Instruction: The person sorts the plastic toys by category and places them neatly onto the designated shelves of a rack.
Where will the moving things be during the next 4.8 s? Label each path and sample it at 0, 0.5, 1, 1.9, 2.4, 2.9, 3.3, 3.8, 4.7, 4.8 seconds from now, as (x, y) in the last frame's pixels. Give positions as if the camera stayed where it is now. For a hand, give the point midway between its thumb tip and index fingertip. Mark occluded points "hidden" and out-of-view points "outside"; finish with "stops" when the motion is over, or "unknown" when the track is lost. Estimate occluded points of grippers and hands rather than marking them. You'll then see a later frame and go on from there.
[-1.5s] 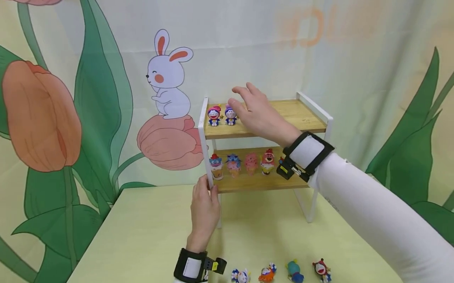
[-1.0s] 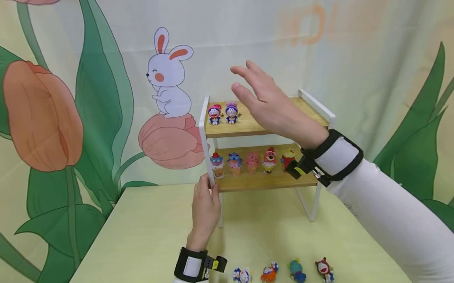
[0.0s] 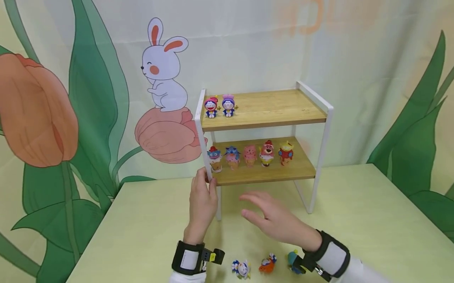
white-hooded Doraemon figurine: (241, 269) (241, 269) (239, 268) (238, 261) (237, 258) (240, 250) (243, 244) (257, 226) (268, 178) (268, 171)
right hand: (234, 197) (232, 227) (234, 255) (236, 250) (233, 247) (234, 239) (237, 233) (247, 218) (260, 173) (261, 168)

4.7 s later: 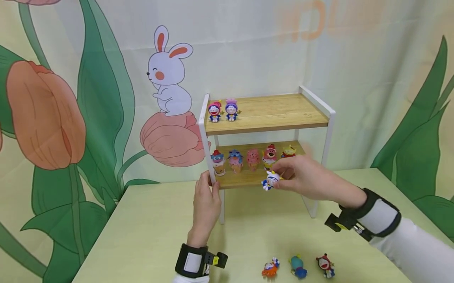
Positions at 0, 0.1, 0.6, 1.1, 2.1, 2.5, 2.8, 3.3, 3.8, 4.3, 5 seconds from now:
white-hooded Doraemon figurine: (270, 181) (271, 174) (269, 139) (258, 111) (250, 109) stops
right hand: (263, 176) (263, 171) (260, 140) (249, 114) (241, 110) (241, 110) (242, 110) (240, 110) (239, 111) (236, 107) (240, 105)

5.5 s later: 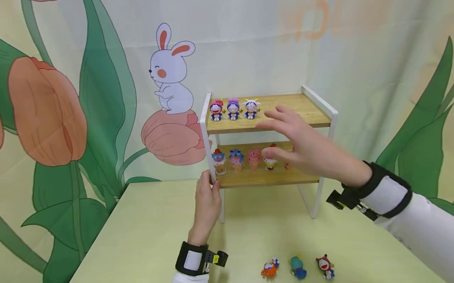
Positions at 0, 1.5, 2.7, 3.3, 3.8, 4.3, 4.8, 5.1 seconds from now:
orange crab-hooded Doraemon figurine: (270, 268) (270, 268) (277, 271) (274, 259) (277, 232) (276, 203) (281, 151) (282, 124)
right hand: (252, 142) (256, 243) (262, 264) (261, 252) (262, 230) (262, 200) (267, 151) (267, 126)

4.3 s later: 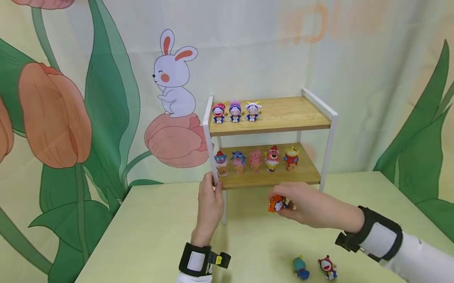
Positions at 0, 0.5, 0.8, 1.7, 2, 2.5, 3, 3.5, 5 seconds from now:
orange crab-hooded Doraemon figurine: (278, 204) (282, 153) (283, 125) (273, 108) stops
right hand: (263, 201) (268, 152) (269, 128) (262, 110) (262, 112) (261, 111) (260, 111) (258, 109) (255, 136)

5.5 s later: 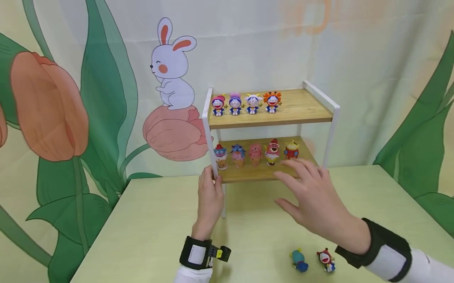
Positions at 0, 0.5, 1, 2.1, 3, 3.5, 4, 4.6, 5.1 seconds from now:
black and red hooded Doraemon figurine: (326, 260) (326, 260) (326, 260) (323, 247) (319, 200) (320, 171) (320, 141) (315, 111) (302, 102)
right hand: (265, 185) (297, 219) (306, 240) (303, 237) (301, 194) (303, 170) (303, 141) (297, 114) (287, 104)

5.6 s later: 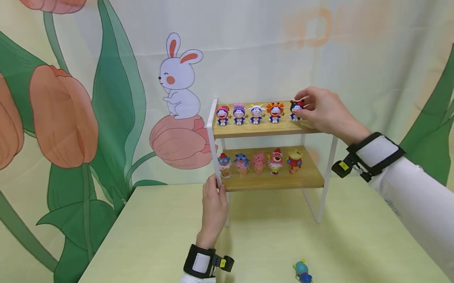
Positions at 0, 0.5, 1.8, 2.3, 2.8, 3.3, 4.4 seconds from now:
right hand: (283, 111) (280, 112) (276, 122) (273, 153) (277, 193) (279, 223) (287, 254)

